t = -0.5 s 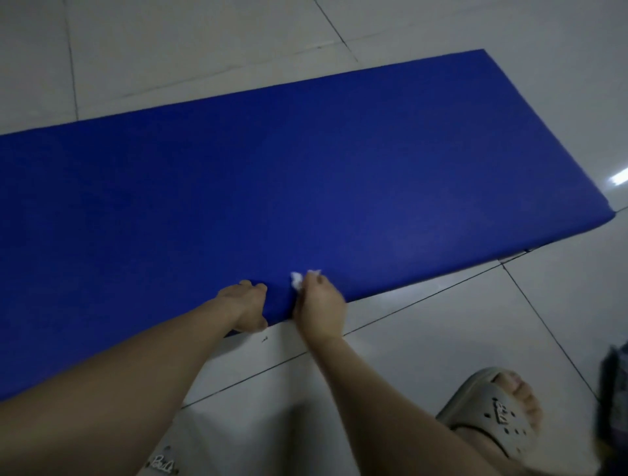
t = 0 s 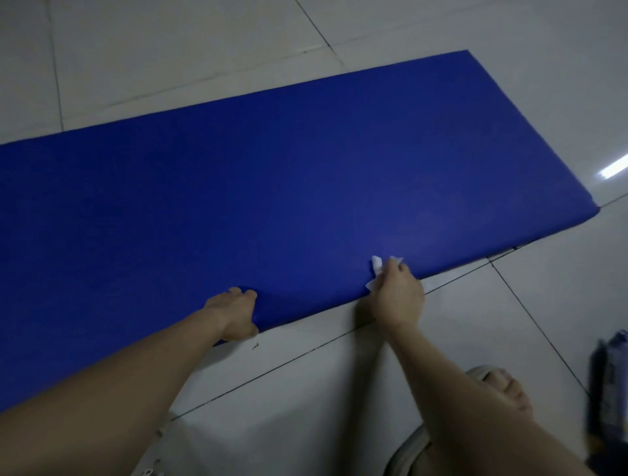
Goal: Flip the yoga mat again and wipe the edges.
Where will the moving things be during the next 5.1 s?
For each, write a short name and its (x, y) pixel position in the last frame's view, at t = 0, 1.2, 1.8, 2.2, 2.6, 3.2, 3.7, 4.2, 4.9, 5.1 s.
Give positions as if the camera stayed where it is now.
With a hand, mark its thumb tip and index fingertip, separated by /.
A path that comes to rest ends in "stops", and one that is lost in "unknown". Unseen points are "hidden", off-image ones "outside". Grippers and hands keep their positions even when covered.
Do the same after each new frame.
blue yoga mat: (275, 201) (288, 204) (261, 209) (263, 209) (267, 206) (270, 203) (271, 206) (266, 207) (241, 215) (222, 219)
white wet wipe: (381, 268) (365, 278) (347, 290) (299, 303) (410, 275) (420, 274) (298, 310) (418, 284) (310, 296) (270, 307)
left hand: (258, 326)/(249, 305) (306, 299)/(301, 302) (271, 324)/(259, 309) (272, 322)/(260, 304) (273, 322)/(261, 306) (271, 321)/(260, 307) (274, 320)/(260, 306) (272, 321)/(260, 306) (214, 324)/(221, 319) (222, 333)/(206, 317)
right hand: (381, 269)/(391, 266) (368, 283)/(370, 280) (340, 296)/(353, 295) (299, 311)/(306, 313) (410, 279)/(420, 279) (416, 277)/(426, 280) (301, 313)/(304, 321) (417, 283)/(428, 292) (309, 297)/(312, 307) (278, 317)/(274, 318)

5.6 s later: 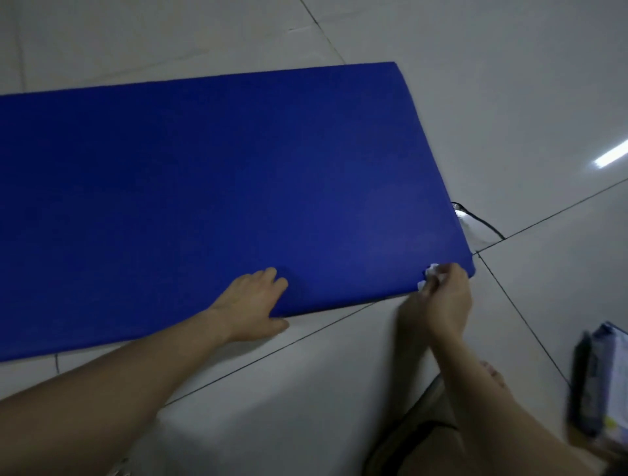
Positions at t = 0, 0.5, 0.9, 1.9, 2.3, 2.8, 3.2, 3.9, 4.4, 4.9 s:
blue yoga mat: (211, 199) (232, 195) (236, 193) (244, 189) (245, 188) (243, 190) (250, 191) (245, 188) stops
white wet wipe: (430, 275) (401, 269) (327, 290) (456, 273) (462, 267) (361, 279) (405, 276) (349, 221) (587, 146) hidden
left hand: (289, 320)/(274, 300) (314, 309)/(299, 292) (318, 305)/(301, 289) (317, 306)/(301, 289) (318, 305)/(302, 287) (315, 307)/(299, 289) (316, 307)/(300, 290) (342, 241)/(341, 245) (599, 138)/(583, 145) unknown
right hand: (428, 277)/(430, 274) (395, 279)/(395, 274) (322, 309)/(323, 297) (462, 270)/(462, 276) (467, 266)/(470, 270) (373, 271)/(370, 277) (410, 273)/(413, 275) (358, 219)/(350, 226) (609, 181)/(601, 191) unknown

